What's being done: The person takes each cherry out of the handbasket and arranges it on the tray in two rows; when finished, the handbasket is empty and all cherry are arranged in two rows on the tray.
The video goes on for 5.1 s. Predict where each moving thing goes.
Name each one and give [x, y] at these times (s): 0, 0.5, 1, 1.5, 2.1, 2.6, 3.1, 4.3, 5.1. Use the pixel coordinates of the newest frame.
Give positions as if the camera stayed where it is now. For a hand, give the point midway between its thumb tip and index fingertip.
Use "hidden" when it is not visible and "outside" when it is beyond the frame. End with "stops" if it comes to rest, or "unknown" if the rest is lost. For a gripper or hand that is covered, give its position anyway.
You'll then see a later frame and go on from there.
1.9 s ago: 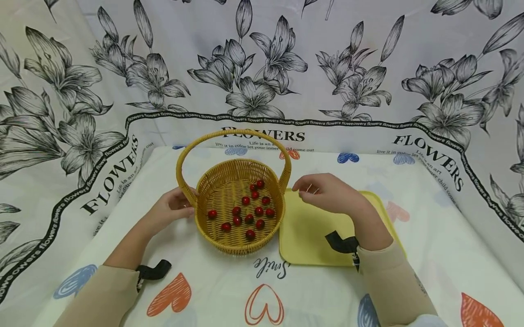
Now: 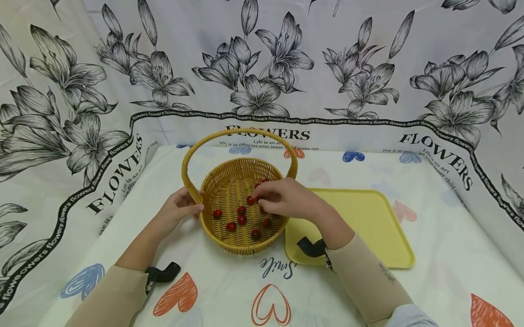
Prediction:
red cherry: hidden [267, 195] [300, 183] [308, 178] [295, 190] stops
right hand: [250, 203] [257, 199] [290, 188] [302, 180] [286, 193] [284, 192] [311, 192] [278, 206] [258, 210]

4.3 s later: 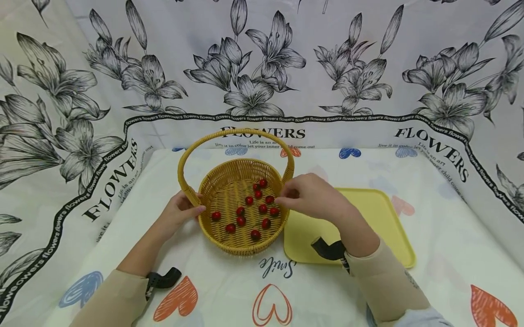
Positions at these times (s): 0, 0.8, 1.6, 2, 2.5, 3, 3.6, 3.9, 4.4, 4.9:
red cherry: [263, 209] hidden [276, 194] [299, 185] [299, 188] stops
right hand: [273, 205] [255, 210] [268, 196] [293, 187] [296, 191] [299, 193] [302, 181] [300, 175] [280, 197] [257, 220]

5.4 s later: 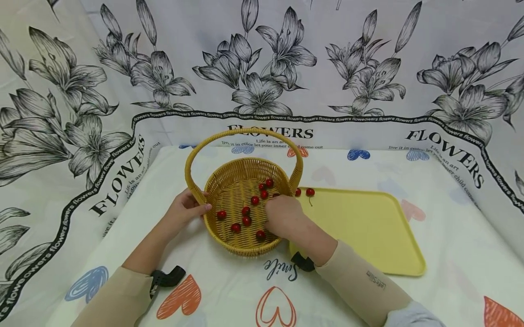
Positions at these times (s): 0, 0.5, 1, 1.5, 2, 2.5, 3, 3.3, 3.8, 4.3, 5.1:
red cherry: [268, 214] [265, 204] [287, 188] [321, 170] [323, 185] [323, 191] stops
right hand: [265, 225] [257, 208] [279, 192] [316, 173] [318, 187] [319, 192] [321, 187] [323, 176] [310, 175] [281, 194] [266, 205]

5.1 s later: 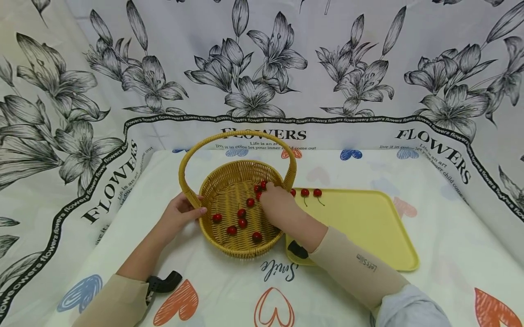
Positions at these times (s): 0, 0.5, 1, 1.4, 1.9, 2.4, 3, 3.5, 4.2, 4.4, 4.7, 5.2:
red cherry: hidden hidden [280, 204] [310, 191] [330, 186] [331, 191] stops
red cherry: [257, 237] [257, 237] [257, 237] [257, 237] [257, 237] [257, 237] [257, 237] [257, 237] [257, 237] [257, 237] [254, 233] [248, 226]
right hand: [261, 207] [261, 206] [272, 208] [305, 194] [325, 188] [326, 192] [328, 181] [312, 181] [257, 226] [249, 233] [249, 240] [240, 232]

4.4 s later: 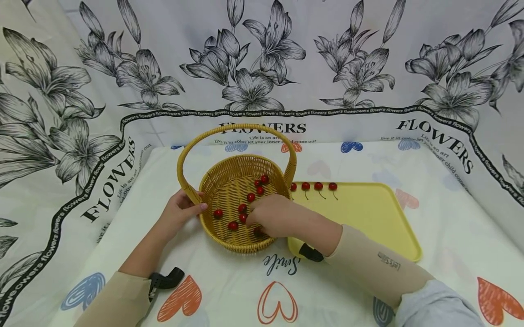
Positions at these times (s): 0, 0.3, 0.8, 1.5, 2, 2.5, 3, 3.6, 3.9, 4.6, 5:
red cherry: [258, 232] [254, 228] [248, 221] [287, 185] [330, 165] [347, 176] [345, 185] stops
right hand: [249, 228] [250, 235] [241, 228] [280, 190] [321, 170] [342, 179] [341, 188] [342, 187] [343, 180] [323, 172] [290, 194]

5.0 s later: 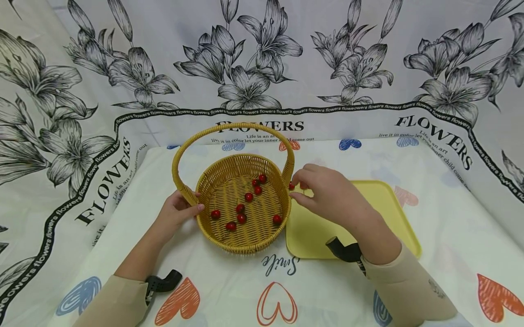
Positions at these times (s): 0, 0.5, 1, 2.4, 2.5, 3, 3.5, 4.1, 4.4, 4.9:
red cherry: [277, 220] hidden hidden [349, 167] [354, 167] [362, 176] [362, 183] stops
right hand: [288, 194] [262, 216] [261, 223] [341, 168] [346, 168] [355, 181] [356, 185] [358, 175] [353, 164] [331, 162]

